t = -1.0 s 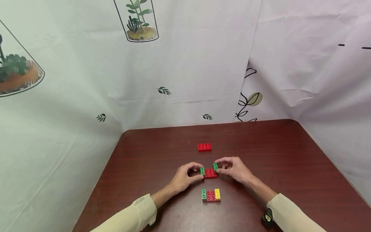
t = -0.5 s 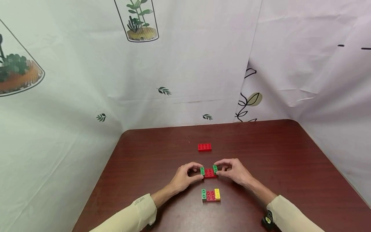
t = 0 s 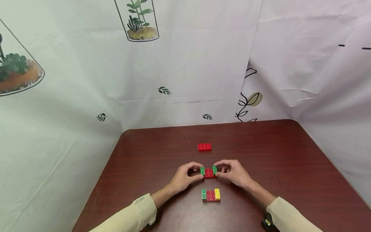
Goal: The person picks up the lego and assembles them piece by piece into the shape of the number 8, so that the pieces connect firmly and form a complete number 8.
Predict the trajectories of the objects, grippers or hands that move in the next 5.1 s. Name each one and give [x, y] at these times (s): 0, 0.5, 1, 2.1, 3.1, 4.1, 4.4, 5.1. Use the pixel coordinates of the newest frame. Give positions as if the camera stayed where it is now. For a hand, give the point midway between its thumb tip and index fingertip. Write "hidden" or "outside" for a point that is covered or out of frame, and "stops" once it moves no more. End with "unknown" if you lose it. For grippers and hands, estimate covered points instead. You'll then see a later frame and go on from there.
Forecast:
right hand: [213, 173] [213, 174] [212, 174] [214, 174] [218, 182] [213, 198] stops

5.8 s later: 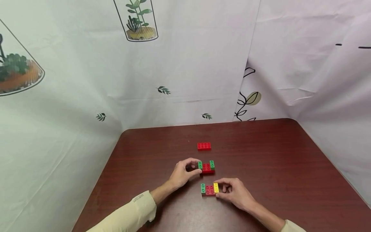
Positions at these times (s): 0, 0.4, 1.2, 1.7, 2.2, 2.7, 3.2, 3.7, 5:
small green lego brick: [212, 164] [213, 165] [215, 172] [216, 176] [216, 178] stops
red lego brick with green end: [206, 168] [206, 168] [207, 176] [208, 180] [208, 182] stops
left hand: [200, 169] [199, 169] [200, 177] [201, 181] [201, 183] [201, 185] stops

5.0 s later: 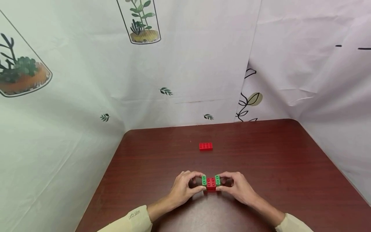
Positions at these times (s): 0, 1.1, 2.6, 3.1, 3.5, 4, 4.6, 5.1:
left hand: [203, 186] [203, 165] [200, 146] stops

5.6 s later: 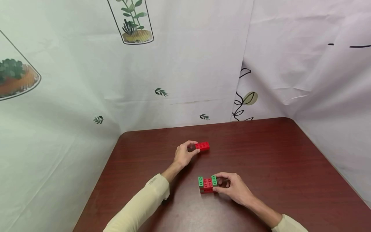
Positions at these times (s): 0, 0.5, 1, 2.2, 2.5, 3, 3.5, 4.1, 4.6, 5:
plain red 2x4 lego brick: [202, 147] [205, 149] [208, 155] [207, 173] [208, 175] stops
left hand: [196, 148] [199, 151] [201, 157] [200, 176] [201, 179] [201, 181] stops
right hand: [210, 187] [210, 186] [210, 187] [210, 187] [210, 186] [210, 187] [210, 187] [210, 187] [210, 179] [210, 180]

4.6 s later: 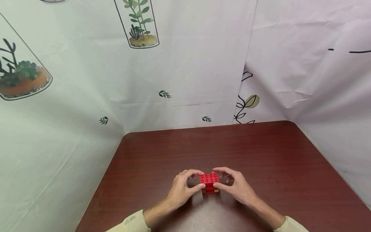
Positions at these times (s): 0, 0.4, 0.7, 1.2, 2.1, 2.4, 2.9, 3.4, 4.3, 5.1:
small green lego brick: hidden hidden hidden hidden hidden hidden hidden hidden [217, 186] [216, 178]
plain red 2x4 lego brick: [209, 179] [210, 179] [209, 179] [210, 180] [209, 179] [210, 179] [210, 178] [209, 179] [210, 178] [209, 171]

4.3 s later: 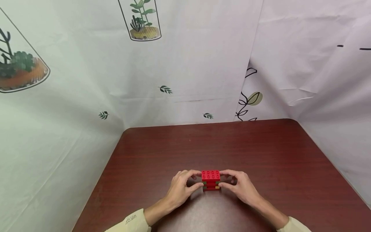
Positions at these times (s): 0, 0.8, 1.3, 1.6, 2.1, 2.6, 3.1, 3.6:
small green lego brick: [217, 183] [217, 175] [216, 170] [215, 167] [215, 164] [214, 162] stops
red lego brick with green end: [210, 185] [210, 180] [209, 175] [209, 173] [209, 169] [208, 167] stops
red lego brick with green and yellow ends: [211, 189] [211, 187] [211, 184] [211, 182] [210, 179] [210, 176] stops
plain red 2x4 lego brick: [211, 175] [210, 168] [210, 164] [209, 162] [208, 159] [208, 156] stops
left hand: [200, 182] [200, 176] [200, 171] [199, 170] [199, 166] stops
right hand: [216, 182] [216, 177] [215, 173] [215, 170] [214, 168] [214, 166] stops

